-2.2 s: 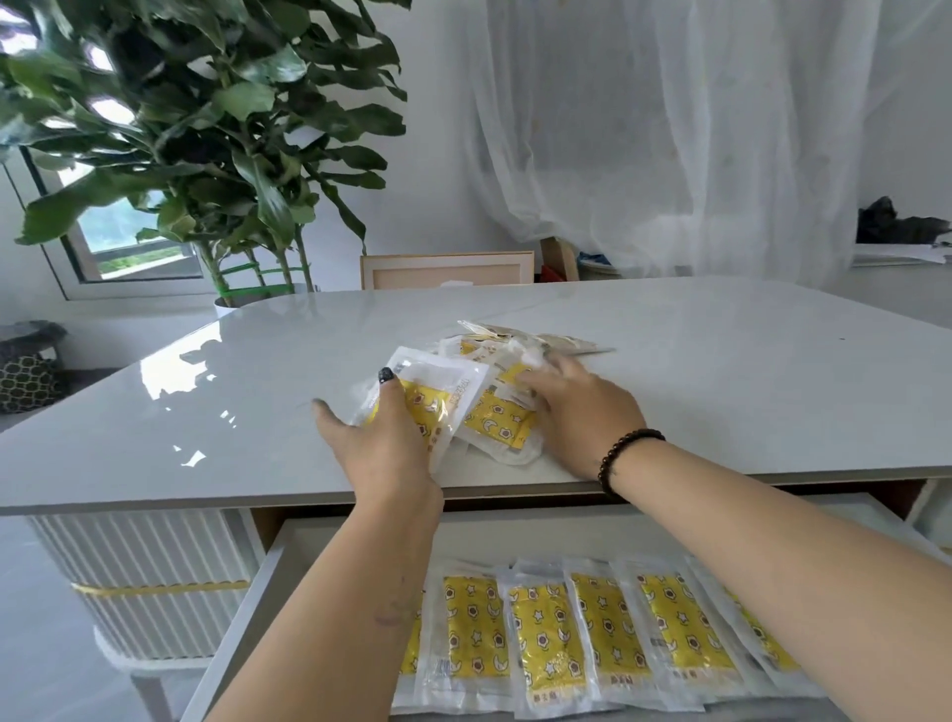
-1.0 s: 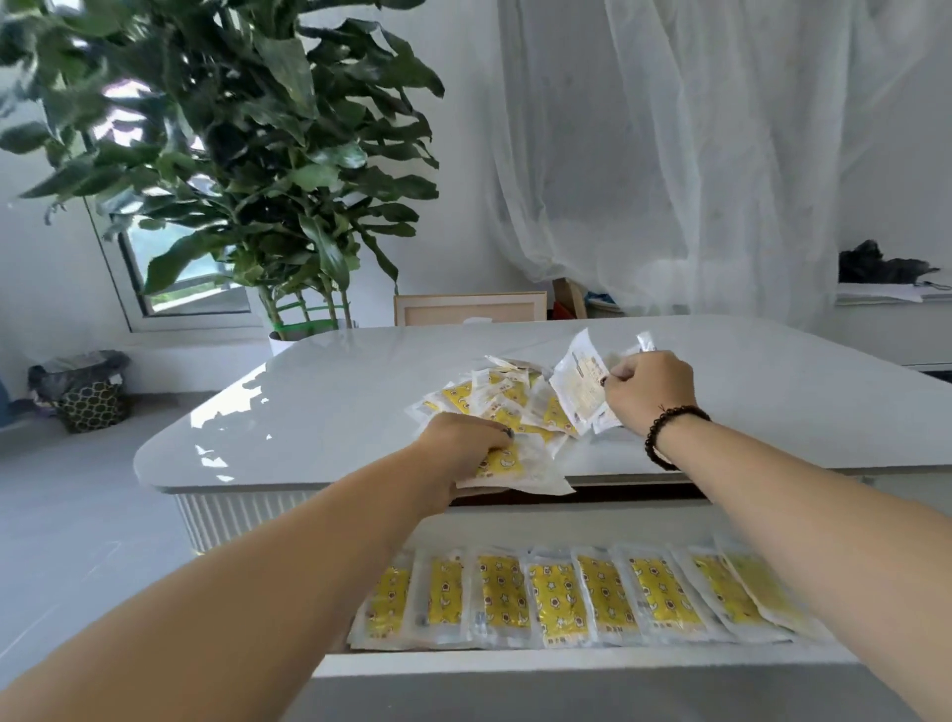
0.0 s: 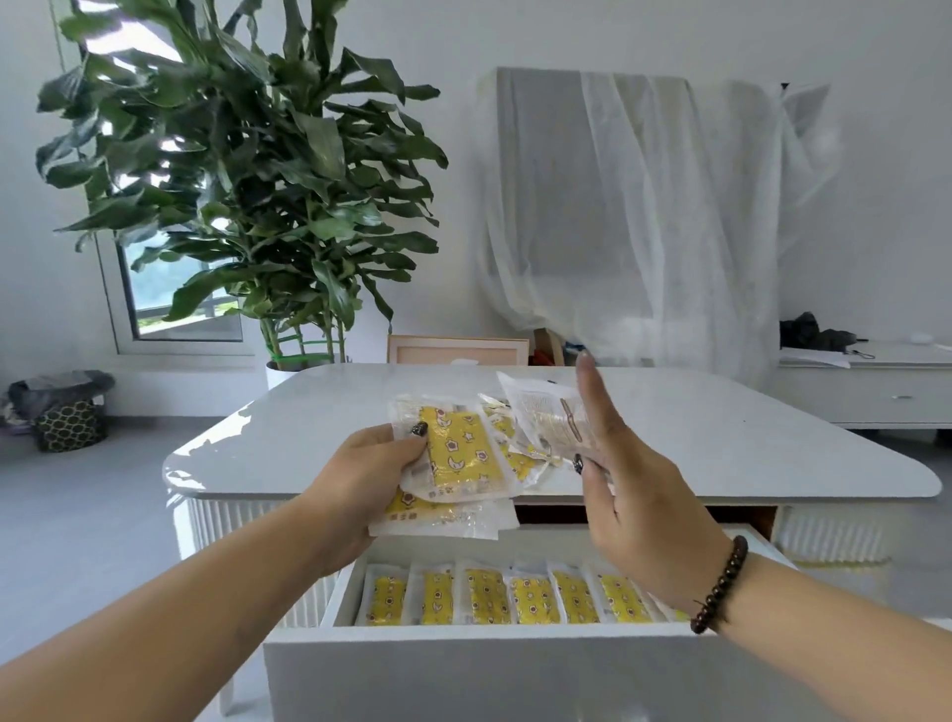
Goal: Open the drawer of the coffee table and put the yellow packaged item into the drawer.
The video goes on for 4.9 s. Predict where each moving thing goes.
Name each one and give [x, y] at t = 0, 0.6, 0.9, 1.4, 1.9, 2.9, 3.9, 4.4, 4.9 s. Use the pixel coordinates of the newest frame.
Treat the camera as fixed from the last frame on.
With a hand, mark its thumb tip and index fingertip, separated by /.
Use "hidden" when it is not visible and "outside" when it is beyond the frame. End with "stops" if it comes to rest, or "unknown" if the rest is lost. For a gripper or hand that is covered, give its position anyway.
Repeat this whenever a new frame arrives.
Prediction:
yellow packet in clear wrapper: [434, 511] [452, 524] [458, 552] [496, 598] [509, 612] [585, 547] [589, 597] stops
small bunch of yellow packets: [483, 444] [498, 475] [499, 493] [526, 516] [538, 523] [665, 511] [741, 592] [748, 604] [724, 599]
left hand: [421, 440]/[450, 449] [484, 482]/[493, 471] [477, 502]/[492, 487] [508, 510]/[521, 504] [516, 504]/[523, 526] [601, 534]/[586, 507] [603, 587]/[603, 562] [600, 594]/[603, 567] [591, 583]/[602, 566]
right hand: [578, 471]/[576, 356] [536, 534]/[479, 453] [531, 542]/[470, 475] [535, 495]/[532, 482] [540, 492]/[540, 490] [653, 501]/[656, 483] [727, 575]/[739, 571] [739, 637]/[710, 575] [742, 658]/[710, 588]

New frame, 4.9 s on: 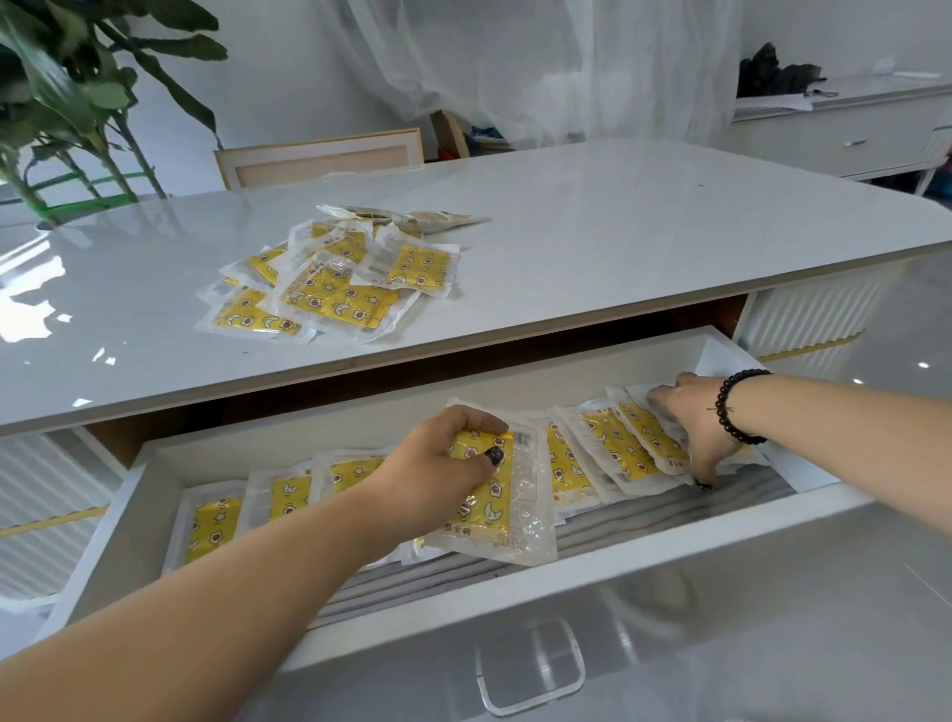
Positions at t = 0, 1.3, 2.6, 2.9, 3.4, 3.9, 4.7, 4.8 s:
yellow packet in clear wrapper: [488, 488] [241, 501] [244, 528] stops
yellow packet in clear wrapper: [342, 296] [342, 296] [342, 296] [342, 296] [342, 296] [344, 297] [247, 259] [251, 259]
left hand: [494, 458]/[510, 431] [193, 518]/[177, 469] [245, 441]/[218, 446] [241, 353]/[217, 372] [267, 298]/[248, 289] [340, 289]/[270, 271] [216, 252]/[194, 248] [227, 248]/[202, 241]
right hand: [697, 494]/[657, 412] [241, 501]/[296, 479] [326, 462]/[318, 457] [375, 394]/[360, 380] [419, 284]/[422, 288] [412, 221]/[447, 264] [392, 259]/[456, 259] [391, 268]/[441, 267]

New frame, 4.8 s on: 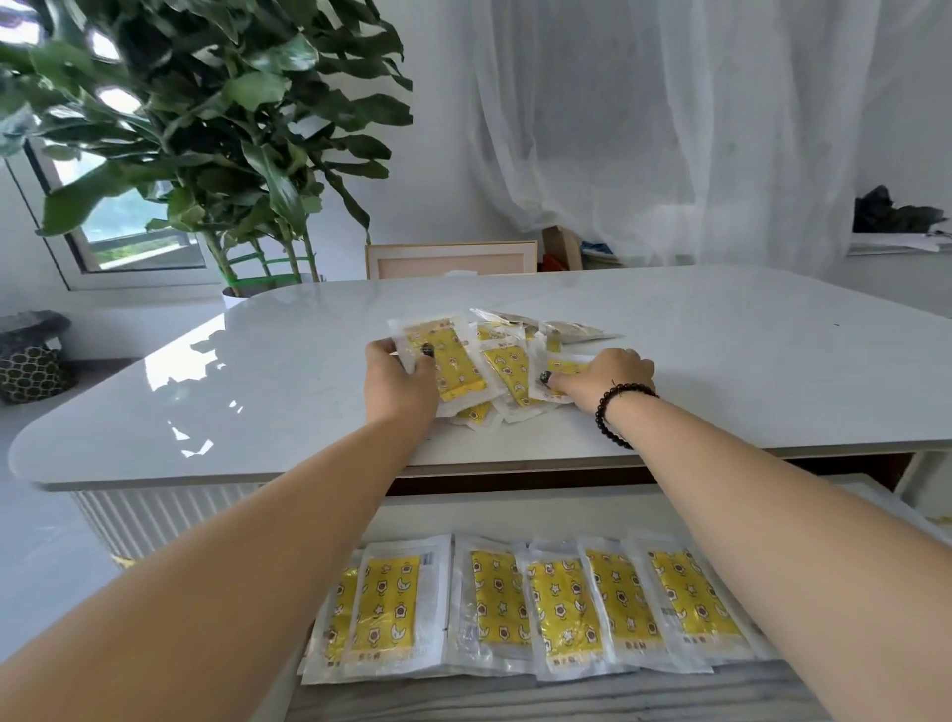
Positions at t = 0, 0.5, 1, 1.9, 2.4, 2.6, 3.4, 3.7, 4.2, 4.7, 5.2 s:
yellow packet in clear wrapper: [445, 360] [476, 371] [471, 362] [442, 392] [423, 376] [429, 375] [418, 370] [413, 386] [408, 379] [390, 445] [490, 592]
yellow packet in clear wrapper: [562, 374] [618, 342] [587, 330] [447, 356] [413, 351] [419, 354] [398, 351] [391, 364] [407, 356] [399, 415] [463, 578]
yellow packet in clear wrapper: hidden hidden hidden hidden [502, 359] [501, 357] [490, 353] [490, 351] [500, 350] [503, 328] [401, 355]
left hand: [425, 349]/[403, 339] [468, 364]/[435, 310] [463, 366]/[412, 315] [437, 353]/[416, 353] [387, 352]/[356, 324] [395, 343]/[392, 331] [405, 355]/[409, 340] [396, 371]/[403, 355] [375, 360]/[393, 349] [364, 408]/[370, 409] [435, 396]/[516, 548]
right hand: [545, 376]/[586, 379] [602, 346]/[613, 340] [573, 363]/[579, 345] [496, 369]/[517, 383] [478, 397]/[519, 363] [526, 383]/[528, 376] [500, 371]/[501, 377] [511, 384]/[503, 389] [494, 387]/[480, 384] [527, 292]/[523, 308] [400, 388]/[384, 380]

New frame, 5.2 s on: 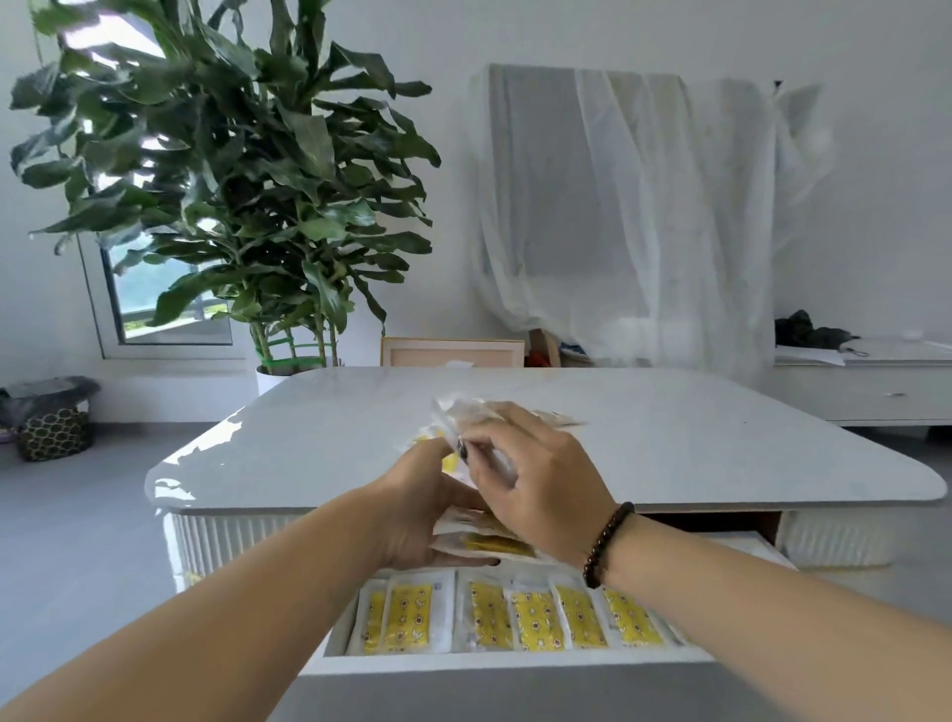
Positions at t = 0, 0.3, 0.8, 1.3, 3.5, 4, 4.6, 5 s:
yellow packet in clear wrapper: [495, 546] [447, 558] [458, 559] hidden [427, 596] [416, 567] [487, 561] [522, 529]
yellow packet in clear wrapper: [483, 536] [454, 526] [453, 510] [432, 526] [449, 571] [439, 538] [500, 540] [534, 505]
yellow packet in clear wrapper: [469, 429] [466, 446] [508, 429] [453, 466] [512, 607] [521, 619] stops
left hand: [471, 450]/[509, 520] [451, 483]/[483, 506] [414, 479]/[456, 490] [401, 414]/[489, 449] [419, 590]/[444, 557] [418, 559]/[390, 485] [480, 571]/[486, 509] [513, 535]/[521, 494]
right hand: [470, 440]/[460, 438] [494, 499]/[448, 464] [541, 463]/[534, 391] [450, 506]/[451, 442] [519, 588]/[528, 577] [495, 526]/[506, 559] [510, 515]/[512, 540] [538, 477]/[538, 507]

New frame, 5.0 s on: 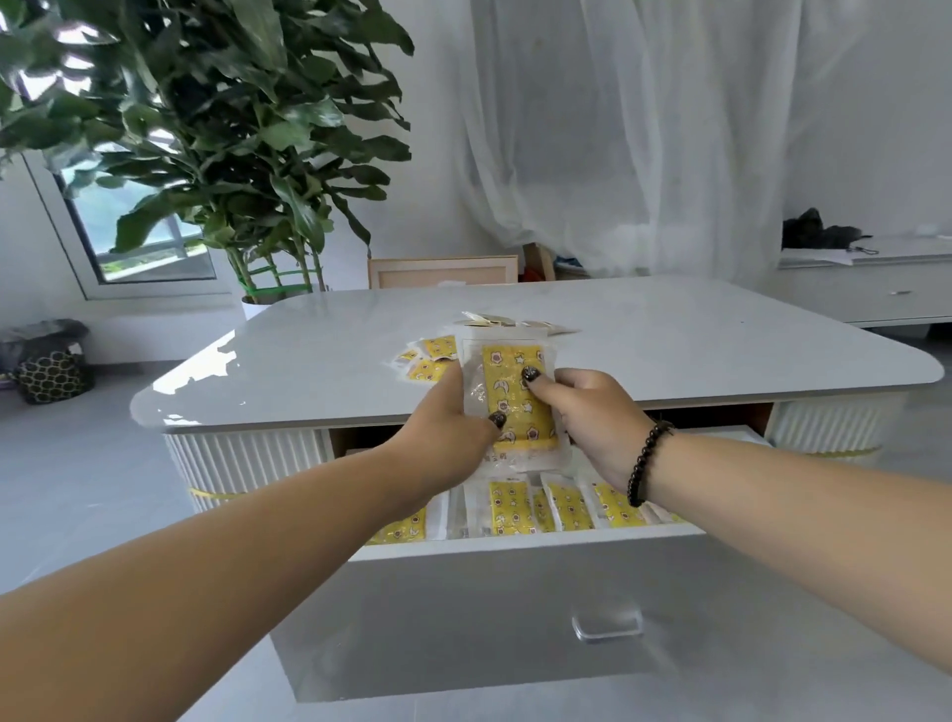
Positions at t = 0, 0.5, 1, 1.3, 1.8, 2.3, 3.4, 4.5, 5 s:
yellow packet in clear wrapper: [506, 424] [514, 505] stops
yellow packet in clear wrapper: [515, 396] [597, 467] [586, 491] stops
yellow packet in clear wrapper: hidden hidden hidden hidden hidden hidden [505, 372] [508, 343] [493, 280]
yellow packet in clear wrapper: hidden hidden hidden hidden hidden hidden [515, 344] [570, 348] [600, 314]
left hand: [494, 427]/[502, 388] [517, 489]/[521, 460] [523, 530]/[530, 486] [518, 537]/[524, 491] [482, 404]/[502, 383] [484, 370]/[447, 328] [466, 361]/[455, 336] [484, 353]/[489, 367] [457, 291]/[469, 312]
right hand: [520, 371]/[522, 402] [588, 456]/[608, 458] [582, 477]/[603, 487] [584, 477]/[601, 457] [569, 446]/[572, 452] [530, 330]/[528, 316] [503, 361]/[519, 328] [584, 335]/[580, 345] [614, 296]/[606, 305]

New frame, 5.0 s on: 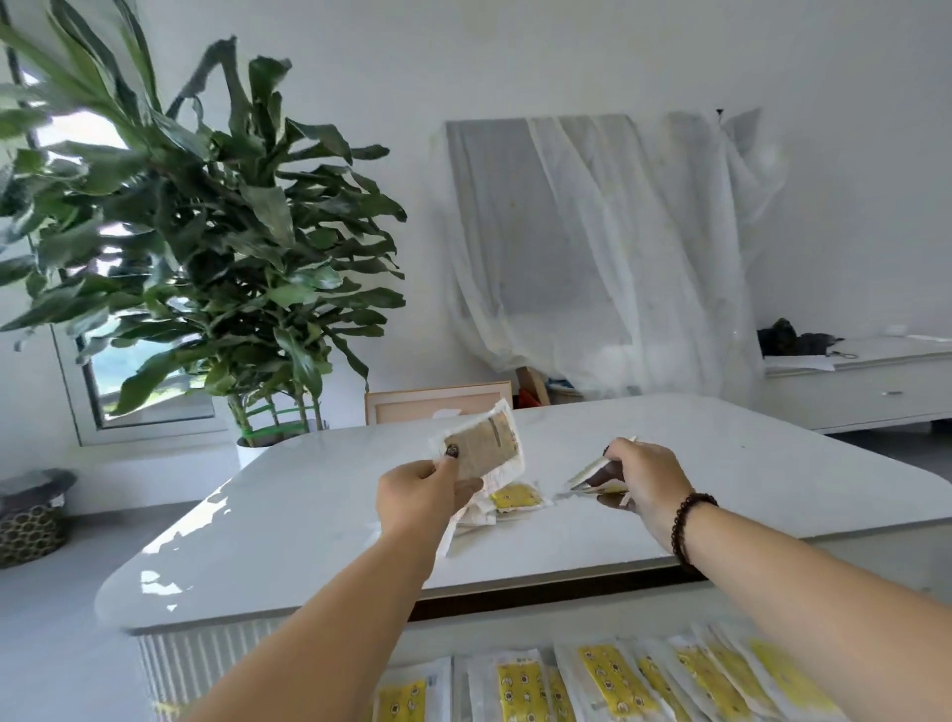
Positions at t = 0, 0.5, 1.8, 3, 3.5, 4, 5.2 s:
yellow packet in clear wrapper: [483, 447] [536, 491] [445, 539] [509, 719] [435, 636] [405, 630] [428, 634]
yellow packet in clear wrapper: [595, 476] [569, 548] [572, 522] [528, 636] [446, 643] [414, 638] [435, 646]
yellow packet in clear wrapper: hidden hidden hidden [415, 525] [415, 525] [416, 509] [438, 604]
left hand: [447, 461]/[461, 484] [503, 559]/[519, 530] [421, 544]/[440, 540] [527, 669]/[513, 598] [426, 616]/[378, 553] [381, 605]/[415, 576] [421, 554]/[452, 588]
right hand: [607, 456]/[600, 467] [549, 487]/[551, 532] [582, 497]/[578, 514] [515, 599]/[487, 572] [483, 518]/[496, 533] [432, 510]/[427, 503] [492, 610]/[492, 615]

